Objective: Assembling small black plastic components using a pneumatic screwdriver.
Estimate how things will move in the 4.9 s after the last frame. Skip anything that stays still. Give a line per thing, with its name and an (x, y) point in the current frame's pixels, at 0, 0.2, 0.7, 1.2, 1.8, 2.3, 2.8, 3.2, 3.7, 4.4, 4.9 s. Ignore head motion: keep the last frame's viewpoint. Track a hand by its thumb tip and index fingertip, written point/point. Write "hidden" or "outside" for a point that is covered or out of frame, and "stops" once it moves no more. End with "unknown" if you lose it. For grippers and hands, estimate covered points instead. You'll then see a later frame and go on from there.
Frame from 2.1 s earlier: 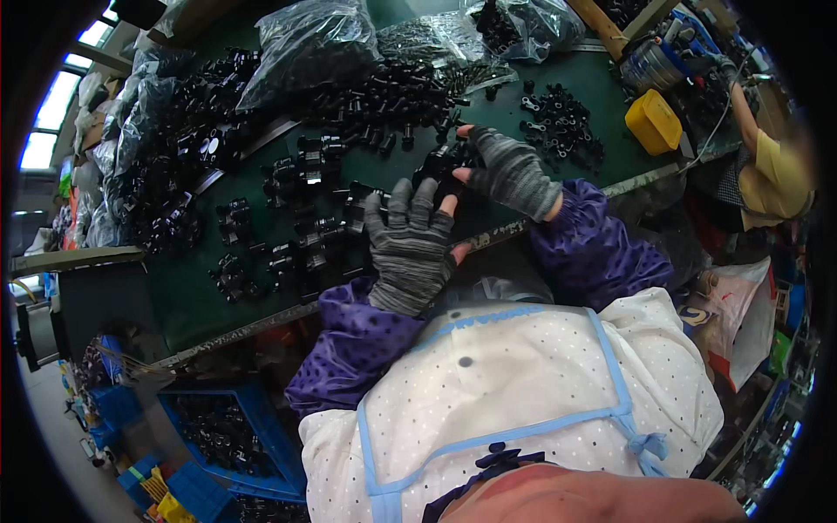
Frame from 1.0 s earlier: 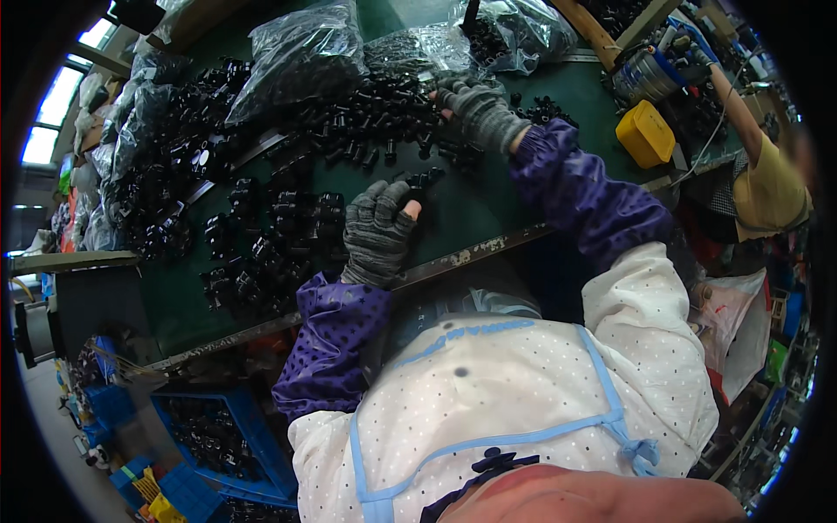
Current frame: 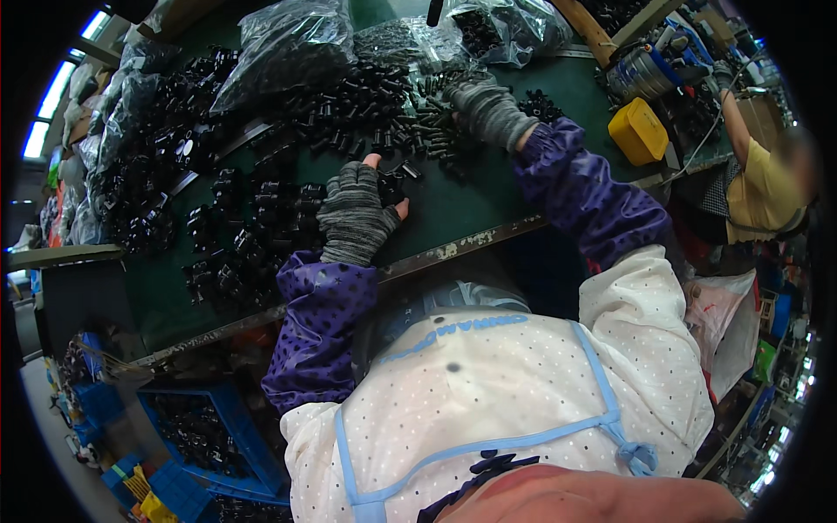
black plastic valve assembly: (387, 187) (381, 182) (395, 183) (400, 166) (415, 164) (409, 199) (408, 206) (408, 204) (406, 206) (390, 182) (409, 199)
pneumatic screwdriver: (435, 10) (435, 10) (435, 10) (428, 1) (439, 74) (457, 18) stops
left hand: (400, 202)/(376, 156) (390, 196)/(365, 153) (404, 191)/(381, 141) (418, 176)/(396, 126) (425, 172)/(405, 122) (410, 219)/(407, 173) (410, 213)/(415, 179) (409, 213)/(421, 181) (406, 216)/(418, 184) (402, 194)/(380, 161) (387, 190)/(400, 167)
right hand: (455, 108)/(449, 95) (449, 107)/(450, 101) (405, 171)/(406, 152) outside (498, 5)/outside (509, 139)/(493, 118) (428, 168)/(422, 164) (421, 167)/(415, 159) (427, 181)/(411, 171) (448, 148)/(436, 122) (407, 155)/(409, 141)

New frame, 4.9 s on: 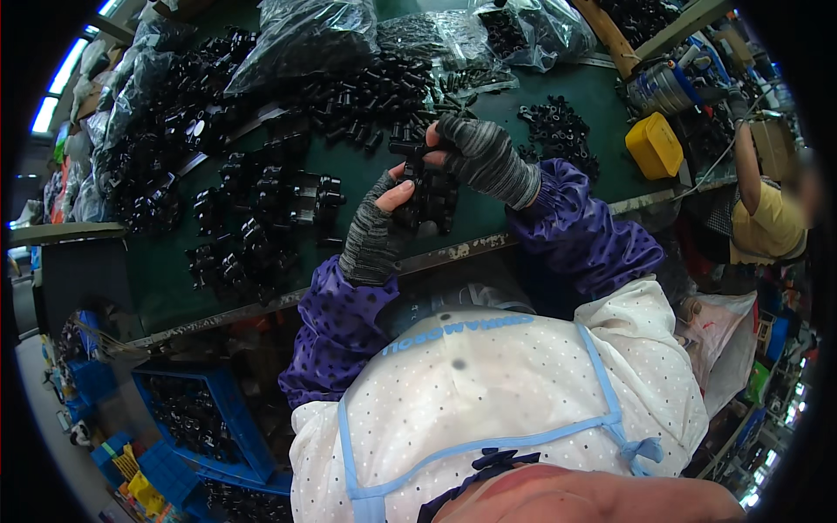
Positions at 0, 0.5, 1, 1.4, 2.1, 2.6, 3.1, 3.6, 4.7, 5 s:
black plastic valve assembly: (426, 196) (426, 186) (427, 18) hidden hidden hidden hidden hidden hidden hidden
black plastic valve assembly: (315, 199) (315, 199) (318, 188) (361, 179) (400, 212) (409, 190) (408, 166) (419, 173) (406, 206) (411, 203)
pneumatic screwdriver: (493, 17) (493, 17) (493, 17) (493, 17) (493, 17) (461, 7) (451, 71) (464, 60) (475, 30) (478, 21)
left hand: (404, 185)/(419, 163) (408, 181)/(411, 159) (354, 184)/(335, 151) (359, 185)/(346, 146) (401, 237)/(408, 173) (420, 199)/(399, 149) (418, 170)/(392, 121) (425, 183)/(408, 131) (408, 213)/(415, 184) (409, 212)/(414, 179)
right hand: (428, 152)/(431, 137) (433, 153)/(435, 128) (449, 23)/(436, 32) (489, 74)/(482, 69) (443, 188)/(434, 177) (443, 57)/(443, 8) outside outside (427, 174)/(424, 167) (425, 171)/(424, 165)

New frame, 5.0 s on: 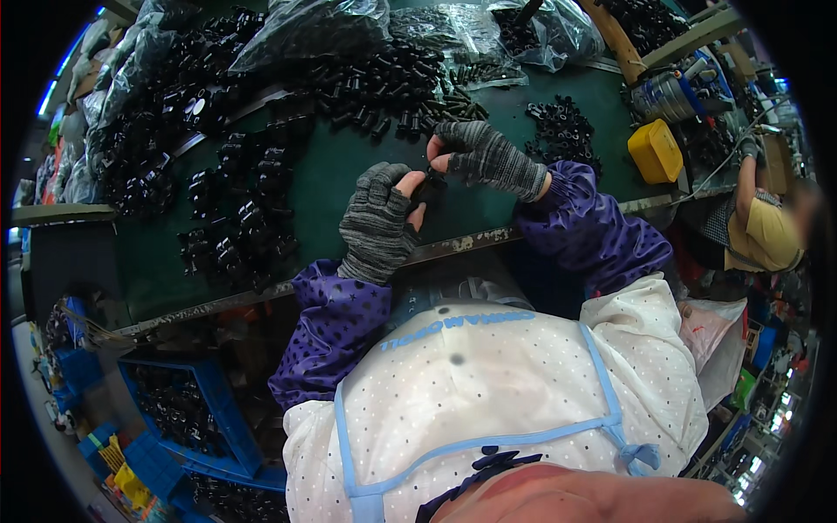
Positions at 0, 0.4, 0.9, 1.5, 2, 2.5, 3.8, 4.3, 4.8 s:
black plastic valve assembly: (420, 192) (415, 195) (414, 198) (420, 187) (414, 202) (417, 200) (446, 114) hidden hidden
black plastic valve assembly: (273, 171) (273, 171) (273, 171) (273, 171) (273, 171) (273, 171) (273, 171) (316, 160) (395, 196)
left hand: (415, 203)/(424, 169) (419, 204)/(432, 177) (416, 206)/(431, 179) (407, 203)/(417, 161) (396, 193)/(409, 176) (408, 191)/(421, 171) (400, 175)/(380, 133) (312, 162)/(301, 128) (397, 213)/(382, 145)
right hand: (436, 162)/(433, 156) (439, 167)/(436, 156) (453, 178)/(427, 165) (514, 175)/(505, 152) (448, 164)/(447, 145) (416, 158)/(416, 138) (453, 101)/(446, 106) (470, 112)/(460, 96) (446, 169)/(441, 154)

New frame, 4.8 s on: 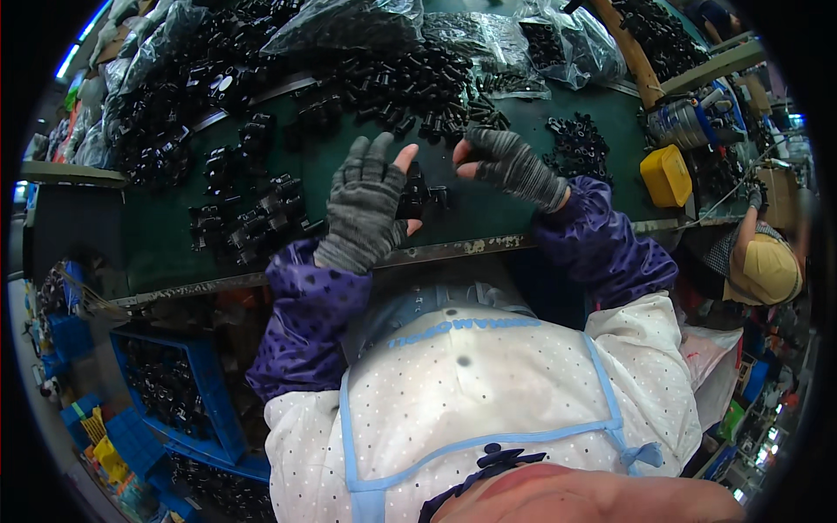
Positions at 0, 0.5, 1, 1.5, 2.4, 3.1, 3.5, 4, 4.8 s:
black plastic valve assembly: (412, 194) (424, 197) (423, 170) (439, 171) (432, 192) (429, 198) (430, 195) stops
pneumatic screwdriver: (573, 5) (573, 5) (496, 5) (502, 79) hidden (536, 15) stops
left hand: (411, 212)/(402, 142) (429, 208)/(427, 155) (428, 179)/(413, 127) (443, 180)/(432, 122) (421, 209)/(435, 168) (422, 209)/(447, 180) (423, 207)/(448, 180) (425, 207)/(453, 178) (421, 209)/(446, 182)
right hand: (463, 172)/(459, 157) (438, 196)/(447, 170) outside (536, 34)/outside (559, 128)/(560, 125) (456, 170)/(450, 159) (458, 179)/(444, 169) (543, 72)/(542, 52) (544, 75)/(549, 64)

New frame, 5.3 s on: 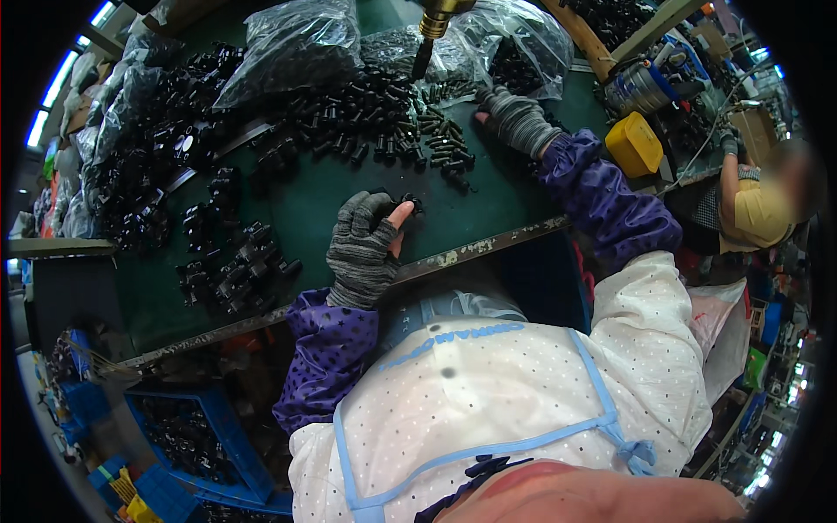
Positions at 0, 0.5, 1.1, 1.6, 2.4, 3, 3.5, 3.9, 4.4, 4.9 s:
black plastic valve assembly: (398, 220) (401, 210) (390, 212) (393, 214) (394, 155) hidden hidden hidden hidden hidden
black plastic valve assembly: (258, 246) (258, 246) (258, 246) (258, 246) (258, 246) (269, 237) (370, 215) (395, 217) (397, 221) (405, 192)
pneumatic screwdriver: (437, 16) (437, 16) (437, 16) (437, 16) (437, 16) (437, 16) (437, 16) (437, 16) (437, 16) (480, 13)
left hand: (391, 235)/(412, 204) (395, 232)/(410, 185) (368, 207)/(367, 178) (371, 210)/(376, 181) (333, 214)/(321, 179) (290, 225)/(284, 205) (374, 266)/(356, 238) (398, 243)/(385, 185) (405, 230)/(386, 178) (412, 202)/(389, 152)
right hand: (480, 114)/(479, 92) (516, 129)/(501, 107) (415, 170)/(410, 151) (389, 182)/(386, 162) (394, 136)/(387, 142) (473, 111)/(466, 99) (456, 130)/(449, 123) (413, 209)/(407, 196) (411, 215)/(412, 191) outside

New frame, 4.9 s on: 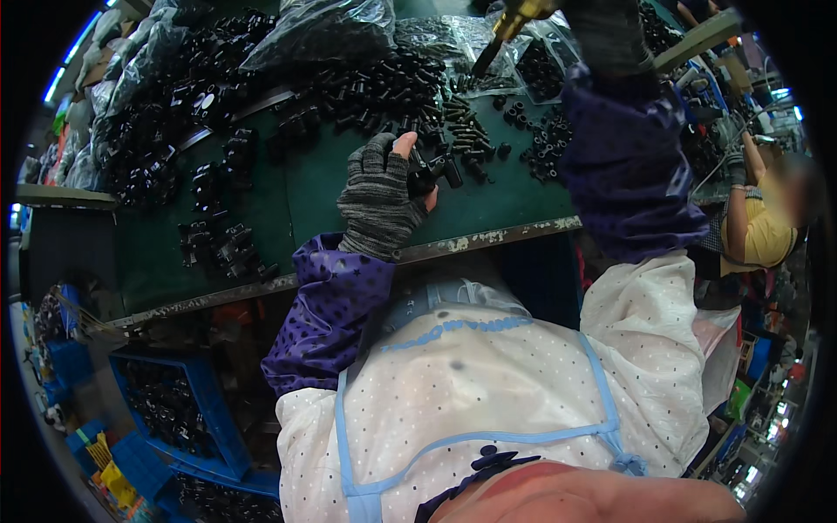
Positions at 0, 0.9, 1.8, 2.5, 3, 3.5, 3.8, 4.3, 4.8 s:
black plastic valve assembly: (422, 174) (413, 212) hidden (413, 206) (413, 206) (415, 215) (409, 207) stops
pneumatic screwdriver: (521, 10) (521, 31) (521, 31) (521, 31) (521, 31) (521, 31) (521, 31) (521, 31) hidden
left hand: (428, 185)/(413, 132) (410, 224)/(414, 172) unknown
right hand: outside (517, 113)/(506, 72) (477, 121)/(469, 110) (438, 180)/(440, 166) (426, 174)/(419, 167) (449, 204)/(431, 180) (507, 152)/(498, 134) (421, 163)/(421, 143) (415, 168)/(416, 151)

